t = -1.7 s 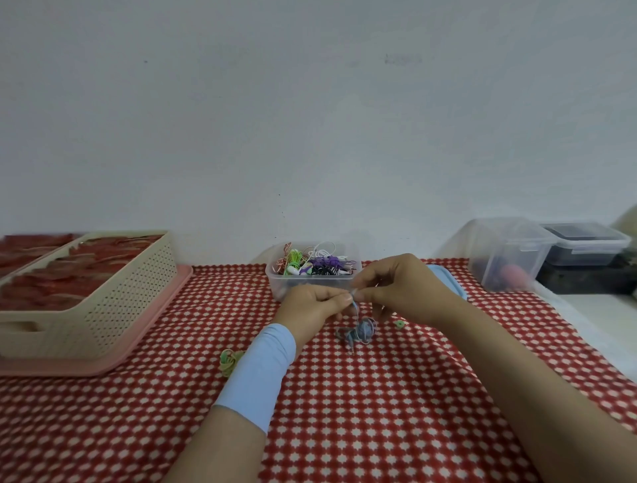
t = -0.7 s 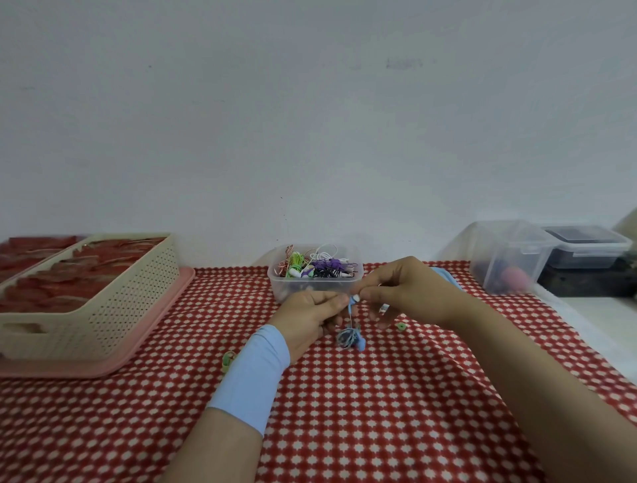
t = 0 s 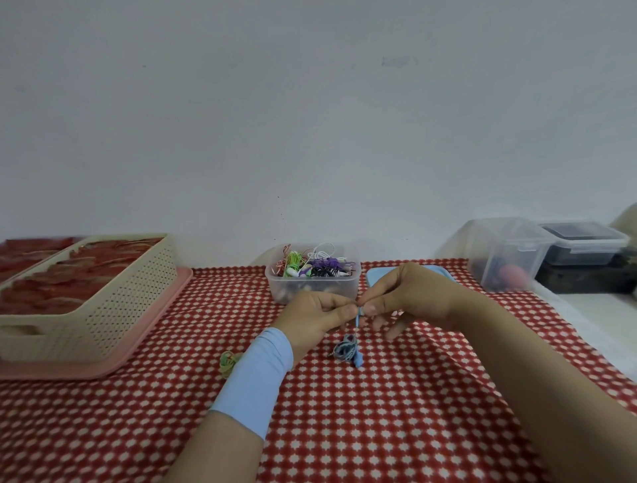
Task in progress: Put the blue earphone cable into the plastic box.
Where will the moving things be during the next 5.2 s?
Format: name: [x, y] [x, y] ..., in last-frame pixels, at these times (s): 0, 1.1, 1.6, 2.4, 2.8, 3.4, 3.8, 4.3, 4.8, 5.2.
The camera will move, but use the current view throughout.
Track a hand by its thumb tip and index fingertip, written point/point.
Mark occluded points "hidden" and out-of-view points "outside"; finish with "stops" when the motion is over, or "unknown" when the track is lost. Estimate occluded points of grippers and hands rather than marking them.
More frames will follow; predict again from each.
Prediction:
blue earphone cable: [348, 348] [352, 329] [351, 328] [352, 340] [352, 339] [355, 336] [358, 342] [363, 344] [357, 346] [357, 346]
left hand: [357, 309]/[361, 308] [347, 292]/[356, 297] [346, 292]/[357, 303] [352, 305]/[350, 294] [353, 305]/[352, 292] [352, 300]/[352, 288] [355, 308]/[357, 297] [356, 309]/[356, 298] [349, 310]/[352, 299] [337, 312]/[338, 307]
right hand: [365, 312]/[360, 312] [357, 287]/[352, 289] [356, 298]/[352, 294] [357, 298]/[351, 283] [356, 293]/[354, 294] [358, 294]/[349, 296] [361, 306]/[356, 309] [354, 303]/[355, 312] [395, 300]/[390, 303] [385, 304]/[384, 307]

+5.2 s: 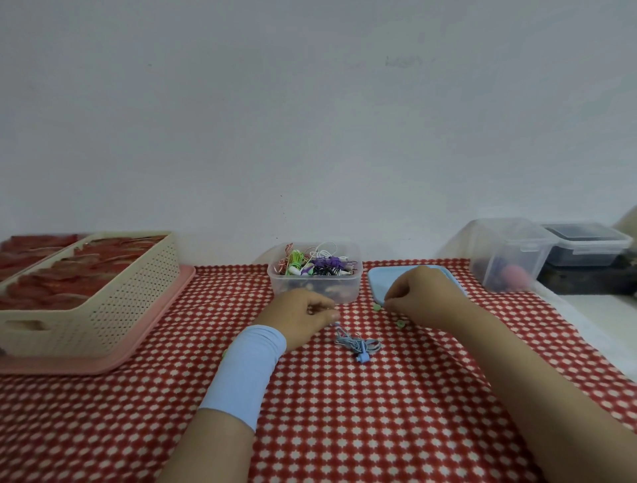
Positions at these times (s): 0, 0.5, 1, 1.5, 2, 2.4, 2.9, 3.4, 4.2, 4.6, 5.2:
pale blue ear tip: [388, 307] [379, 300] [367, 291] [354, 281] [353, 282] [358, 289] [356, 294] [356, 283] [360, 300] [351, 286] [353, 289]
left hand: [339, 310]/[340, 305] [369, 351]/[381, 342] [369, 325]/[372, 320] [346, 285]/[350, 274] [350, 288]/[357, 280] [357, 294]/[362, 283] [352, 299]/[358, 290] [349, 288]/[357, 284] [355, 306]/[361, 295] [347, 292]/[352, 281] [350, 292]/[355, 279]
right hand: [387, 303]/[386, 306] [375, 297]/[373, 301] [370, 285]/[368, 289] [360, 279]/[350, 281] [361, 284]/[348, 283] [359, 290]/[348, 291] [355, 292]/[348, 295] [358, 281]/[352, 282] [363, 304]/[358, 305] [354, 284]/[352, 288] [354, 288]/[352, 287]

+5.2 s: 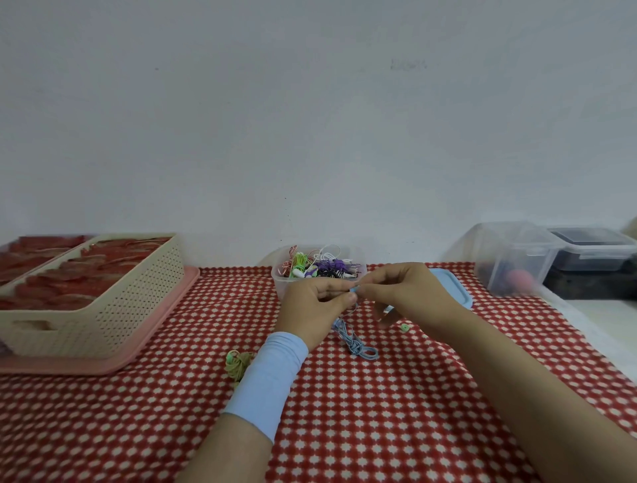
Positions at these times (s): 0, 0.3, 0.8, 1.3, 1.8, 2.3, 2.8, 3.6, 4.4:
blue earphone cable: [355, 343] [355, 343] [356, 343] [353, 344] [354, 345] [355, 344] [355, 347] [340, 335] [284, 267]
pale blue ear tip: [357, 293] [358, 295] [360, 297] [359, 297] [358, 297] [358, 297] [356, 309] [340, 320] hidden
left hand: [354, 295]/[359, 282] [355, 297]/[359, 283] [355, 306]/[358, 294] [354, 302]/[354, 292] [352, 304]/[353, 294] [353, 303]/[356, 292] [351, 313]/[356, 305] [339, 319]/[337, 317] [275, 252]/[280, 256]
right hand: [358, 291]/[356, 291] [358, 290]/[355, 290] [362, 299]/[358, 303] [356, 297]/[355, 293] [357, 297]/[353, 297] [359, 298]/[352, 300] [357, 311]/[351, 313] [340, 337]/[352, 331] [298, 272]/[297, 255]

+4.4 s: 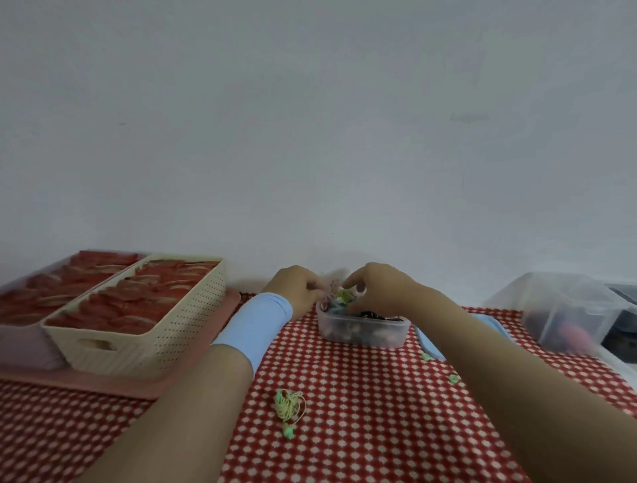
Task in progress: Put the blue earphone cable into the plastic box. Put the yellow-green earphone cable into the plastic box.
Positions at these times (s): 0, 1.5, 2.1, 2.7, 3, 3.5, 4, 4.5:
blue earphone cable: [332, 304] hidden [382, 326] stops
yellow-green earphone cable: [289, 409] [387, 347] [389, 380] [395, 382] [379, 374] [376, 374] [385, 374] [382, 373]
green ear tip: [425, 358] [425, 358] [425, 358] [413, 344] [407, 337] [395, 324] [400, 327] [401, 327]
left hand: [323, 288]/[326, 292] [378, 338]/[381, 325] [383, 359]/[393, 348] [410, 367]/[412, 362] [388, 334]/[397, 325] [383, 330]/[388, 326] [388, 332]/[396, 326] [388, 334]/[396, 329]
right hand: [344, 310]/[342, 290] [387, 349]/[383, 343] [438, 341]/[421, 342] [421, 349]/[417, 349] [411, 336]/[403, 335] [400, 326]/[394, 323] [406, 332]/[387, 327] [405, 331]/[390, 327]

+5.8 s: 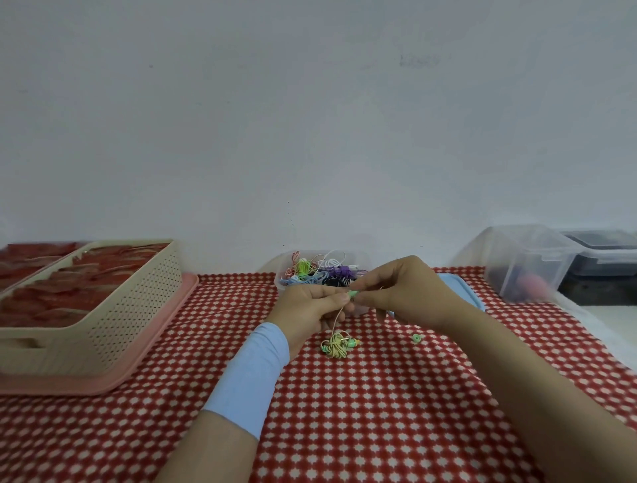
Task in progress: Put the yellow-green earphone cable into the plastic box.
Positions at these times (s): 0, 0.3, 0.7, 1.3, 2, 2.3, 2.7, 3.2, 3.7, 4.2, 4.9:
yellow-green earphone cable: [338, 344] [341, 342] [338, 343] [340, 344] [339, 348] [341, 348] [336, 349] [324, 345] [322, 359] [340, 328] [344, 337]
green ear tip: [354, 294] [355, 291] [357, 294] [360, 299] [358, 305] [358, 296] [353, 312] hidden hidden hidden hidden
green ear tip: [417, 338] [417, 338] [417, 338] [417, 338] [417, 338] [417, 338] [417, 338] [400, 325] [382, 311] [364, 297] [367, 302]
left hand: [348, 297]/[355, 298] [348, 295]/[357, 296] [346, 298]/[355, 297] [353, 304]/[358, 294] [352, 311]/[356, 302] [352, 302]/[353, 295] [348, 313]/[348, 311] [329, 312]/[333, 317] [337, 332]/[343, 336] [354, 300]/[358, 292] [357, 304]/[366, 299]
right hand: [357, 296]/[353, 292] [356, 293]/[355, 291] [352, 293]/[348, 288] [363, 301]/[354, 299] [361, 302]/[356, 303] [361, 308]/[357, 299] [377, 315]/[375, 307] [414, 337]/[416, 336] [370, 322]/[364, 323] [367, 299]/[358, 295] [370, 308]/[353, 305]

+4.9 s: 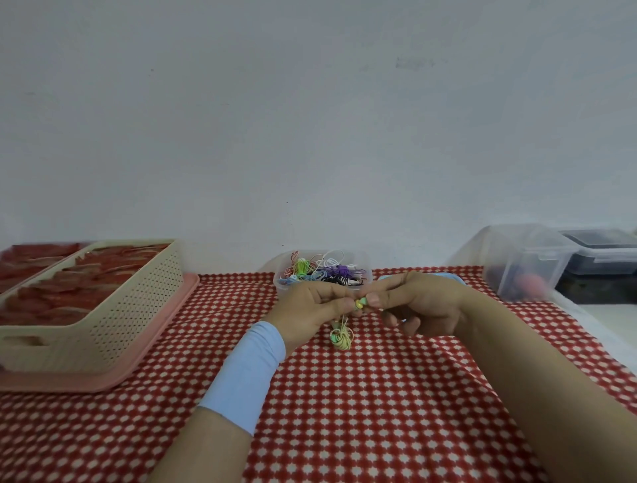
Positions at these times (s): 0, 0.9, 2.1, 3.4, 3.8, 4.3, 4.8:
yellow-green earphone cable: [341, 335] [336, 326] [351, 341] [350, 343] [349, 342] [346, 309] [329, 241]
green ear tip: [363, 301] [355, 283] [358, 296] [357, 292] [356, 293] [351, 267] hidden
left hand: [354, 302]/[363, 297] [343, 287]/[352, 287] [350, 297]/[358, 294] [348, 294]/[354, 291] [347, 295]/[355, 292] [338, 277]/[346, 271] [304, 239]/[306, 234]
right hand: [367, 306]/[350, 304] [354, 286]/[351, 280] [360, 299]/[349, 297] [360, 288]/[350, 293] [356, 289]/[350, 296] [340, 321]/[340, 307] [332, 242]/[335, 241]

